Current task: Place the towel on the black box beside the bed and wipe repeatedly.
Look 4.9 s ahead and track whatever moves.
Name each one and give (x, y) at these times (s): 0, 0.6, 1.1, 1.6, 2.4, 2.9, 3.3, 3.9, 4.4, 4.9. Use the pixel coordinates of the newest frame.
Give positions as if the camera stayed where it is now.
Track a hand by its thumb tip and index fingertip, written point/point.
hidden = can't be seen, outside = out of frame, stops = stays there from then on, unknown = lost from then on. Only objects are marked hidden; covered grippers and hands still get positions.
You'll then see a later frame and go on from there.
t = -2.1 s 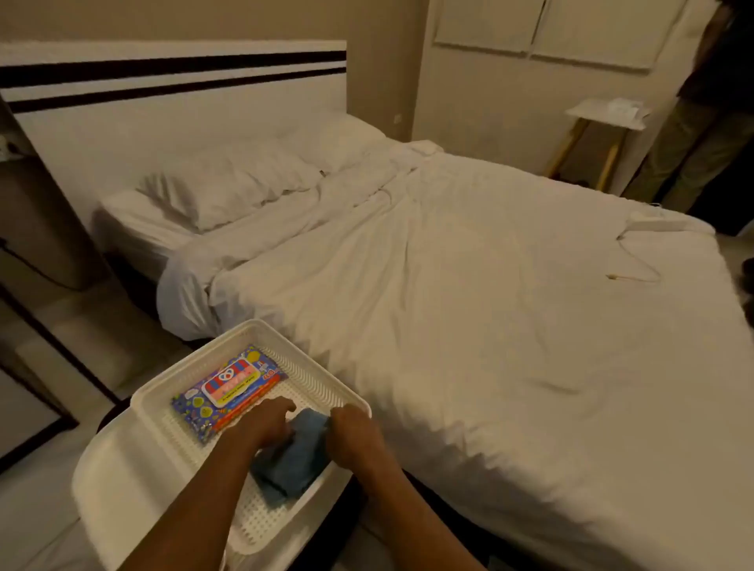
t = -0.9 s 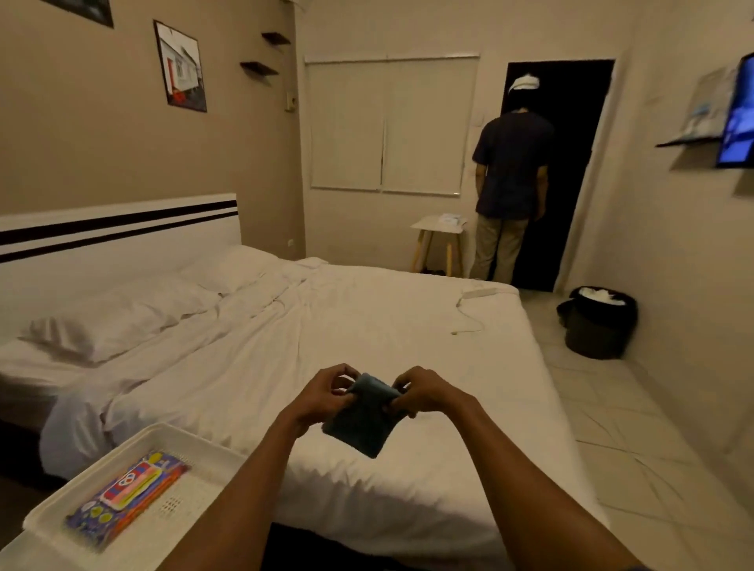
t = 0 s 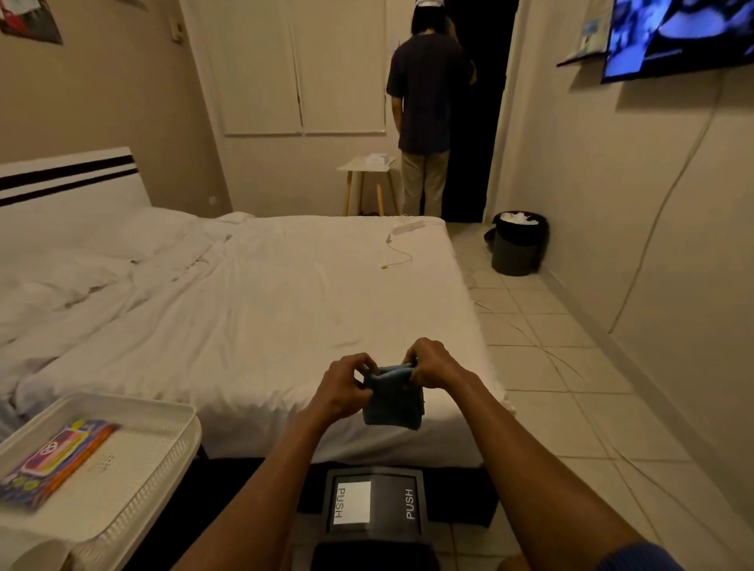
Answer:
folded blue towel: (394, 397) (380, 484) (387, 522) (390, 512) (392, 506) (393, 507) (386, 500) (389, 491) stops
left hand: (368, 392)/(374, 377) (365, 462)/(361, 452) (380, 508)/(372, 490) (375, 486)/(372, 470) (356, 495)/(349, 468) (355, 494)/(345, 466) stops
right hand: (408, 379)/(406, 371) (388, 462)/(393, 461) (393, 483)/(398, 485) (401, 475)/(409, 480) (372, 508)/(390, 477) (377, 509)/(387, 475) (372, 499)/(377, 468) (370, 485)/(371, 465) (369, 484)/(373, 464) (373, 482)/(378, 462)

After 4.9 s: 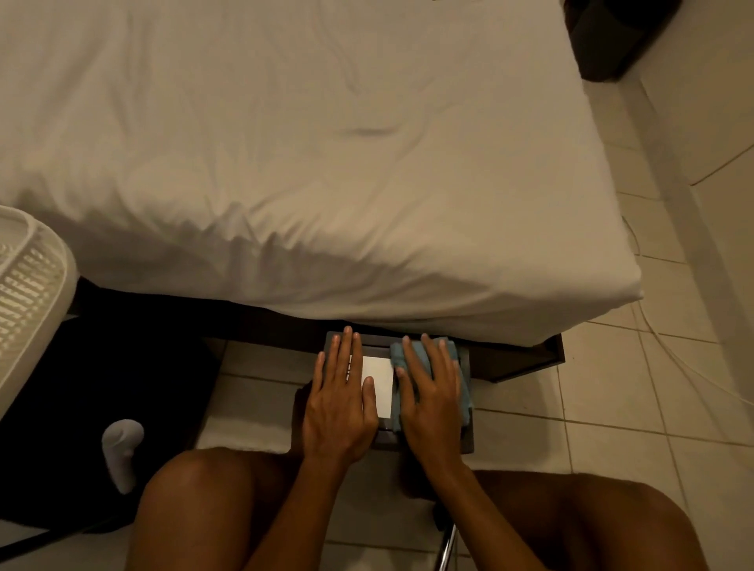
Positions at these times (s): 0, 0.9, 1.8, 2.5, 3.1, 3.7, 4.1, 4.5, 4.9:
folded blue towel: (429, 383) (424, 406) (428, 383) (424, 377) (425, 402) (448, 406) (449, 413) (450, 406) (452, 406)
left hand: (367, 378)/(352, 336) (361, 377)/(350, 338) (358, 371)/(348, 334) (357, 371)/(348, 334) (363, 367)/(348, 328) (379, 373)/(369, 330) stops
right hand: (403, 370)/(411, 339) (395, 396)/(408, 360) (404, 367)/(422, 335) (399, 367)/(415, 330) (394, 395)/(409, 356) (430, 392)/(441, 358) (428, 402)/(447, 364) (430, 396)/(458, 361) (436, 394)/(465, 362)

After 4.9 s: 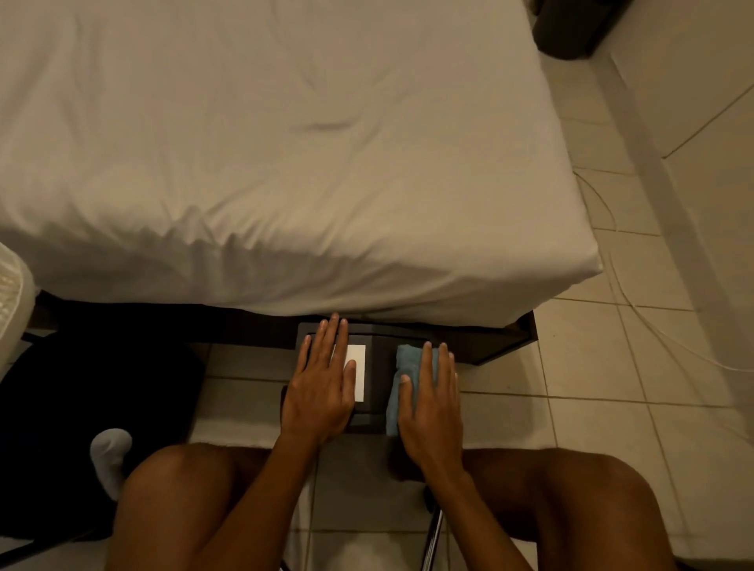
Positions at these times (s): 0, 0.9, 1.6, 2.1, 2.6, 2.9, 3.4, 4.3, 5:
folded blue towel: (423, 390) (411, 356) (406, 359) (399, 388) (399, 362) (399, 372) (407, 350) (417, 399) (412, 402)
right hand: (406, 379)/(434, 346) (391, 342)/(411, 314) (382, 346)/(394, 313) (371, 382)/(381, 342) (373, 348)/(382, 313) (372, 360)/(381, 324) (385, 333)/(394, 306) (401, 386)/(423, 355) (388, 388)/(414, 355)

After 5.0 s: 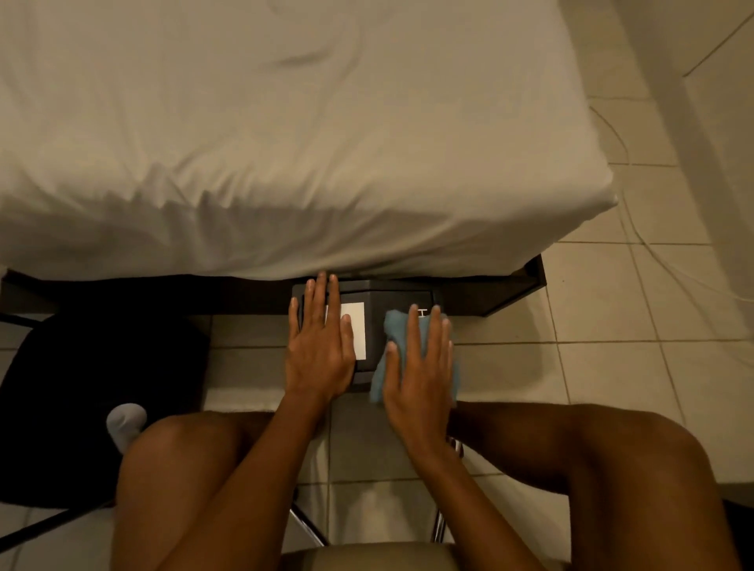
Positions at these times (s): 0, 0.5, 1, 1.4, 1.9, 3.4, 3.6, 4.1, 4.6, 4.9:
folded blue towel: (416, 357) (422, 334) (413, 332) (406, 351) (421, 327) (415, 314) (408, 348) (403, 319) (400, 342) (414, 337)
right hand: (390, 344)/(415, 309) (405, 316)/(430, 287) (386, 319)/(406, 283) (379, 343)/(396, 302) (410, 307)/(429, 280) (404, 291)/(420, 267) (388, 343)/(401, 301) (391, 298)/(407, 267) (364, 349)/(378, 304) (380, 345)/(395, 300)

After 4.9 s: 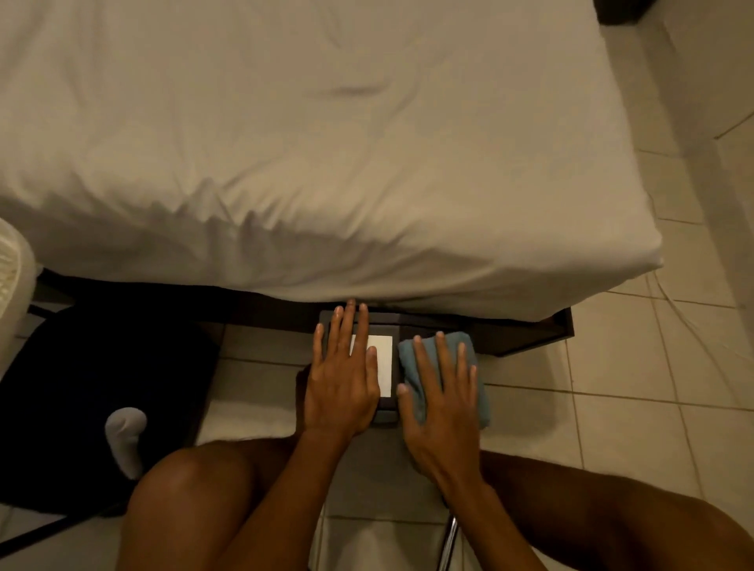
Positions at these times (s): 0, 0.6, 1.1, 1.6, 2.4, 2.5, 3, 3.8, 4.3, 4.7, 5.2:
folded blue towel: (442, 381) (443, 350) (440, 389) (451, 355) (450, 378) (429, 404) (458, 350) (451, 387) (443, 373) (451, 368) (443, 399)
right hand: (405, 384)/(425, 339) (414, 336)/(427, 302) (408, 379)/(420, 341) (428, 338)/(439, 307) (425, 367)/(442, 330) (392, 402)/(401, 361) (439, 329)/(450, 302) (422, 376)/(441, 340) (416, 355)/(428, 322) (427, 354)/(444, 320) (415, 393)/(430, 353)

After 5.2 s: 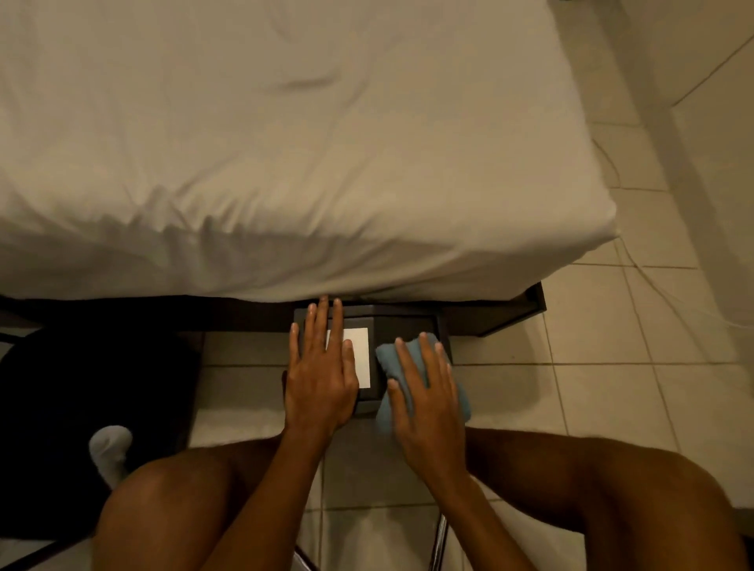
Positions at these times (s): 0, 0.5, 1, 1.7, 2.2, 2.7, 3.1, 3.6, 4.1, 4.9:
folded blue towel: (421, 384) (417, 341) (413, 381) (411, 366) (396, 348) (394, 338) (406, 344) (403, 371) (414, 365) (417, 369)
left hand: (344, 343)/(331, 304) (344, 343)/(331, 304) (341, 342)/(330, 303) (343, 342)/(331, 304) (342, 342)/(332, 304) (336, 341)/(326, 305) (339, 340)/(325, 303) (340, 339)/(324, 303) (344, 339)/(329, 302) (416, 341)/(395, 322)
right hand: (393, 381)/(405, 341) (395, 324)/(410, 294) (391, 380)/(401, 338) (382, 360)/(382, 323) (367, 341)/(368, 306) (364, 333)/(361, 298) (382, 334)/(385, 298) (371, 372)/(379, 329) (404, 346)/(414, 309) (443, 340)/(449, 346)

